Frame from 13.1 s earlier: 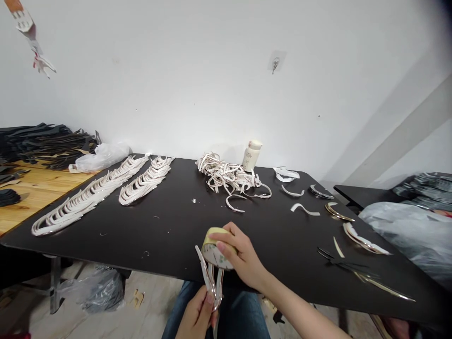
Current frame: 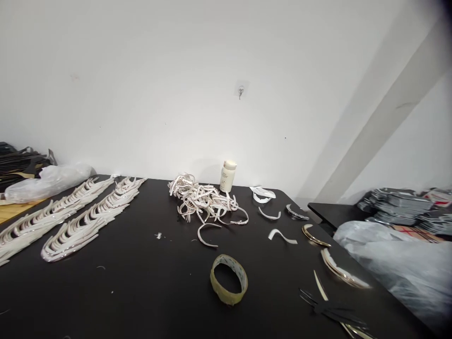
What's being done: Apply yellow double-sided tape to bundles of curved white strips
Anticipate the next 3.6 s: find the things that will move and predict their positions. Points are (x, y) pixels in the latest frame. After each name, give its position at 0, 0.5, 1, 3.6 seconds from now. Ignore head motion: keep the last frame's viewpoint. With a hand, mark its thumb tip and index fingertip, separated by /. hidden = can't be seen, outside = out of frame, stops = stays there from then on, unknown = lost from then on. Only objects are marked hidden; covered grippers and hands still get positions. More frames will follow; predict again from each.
bundle of curved white strips: hidden hidden (161, 264) (203, 338)

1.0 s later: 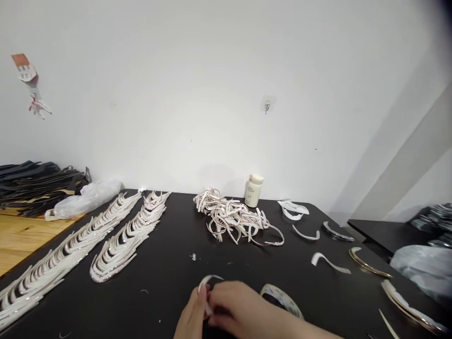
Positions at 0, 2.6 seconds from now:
bundle of curved white strips: (207, 293) outside
right hand: (214, 317)/(215, 315) outside

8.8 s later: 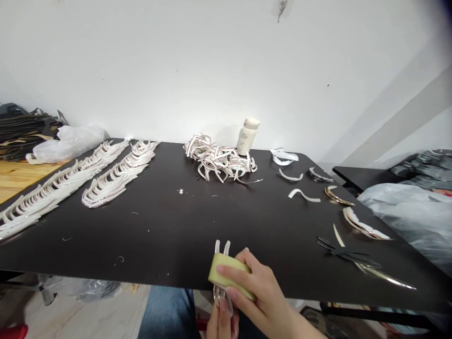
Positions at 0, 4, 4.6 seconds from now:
yellow double-sided tape roll: (230, 274) (255, 231) (255, 231)

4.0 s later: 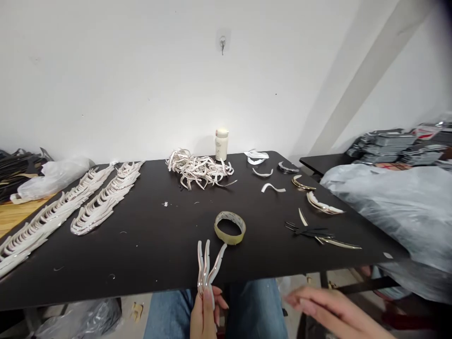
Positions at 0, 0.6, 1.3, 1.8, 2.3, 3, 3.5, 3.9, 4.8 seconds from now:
yellow double-sided tape roll: (230, 228) (230, 228) (226, 229) (230, 255) (211, 262) (209, 270) (210, 267) (215, 258) (212, 255)
bundle of curved white strips: (206, 273) (206, 273) (206, 277) (208, 276) (206, 288) (207, 293) (204, 289) (204, 283) (205, 284)
left hand: (209, 288)/(220, 292) (209, 289)/(220, 291) (204, 291)/(218, 295) (209, 289)/(225, 300) (209, 293)/(221, 294) (203, 289)/(220, 299) (204, 290)/(218, 298) (202, 292)/(218, 305) (200, 291)/(217, 305)

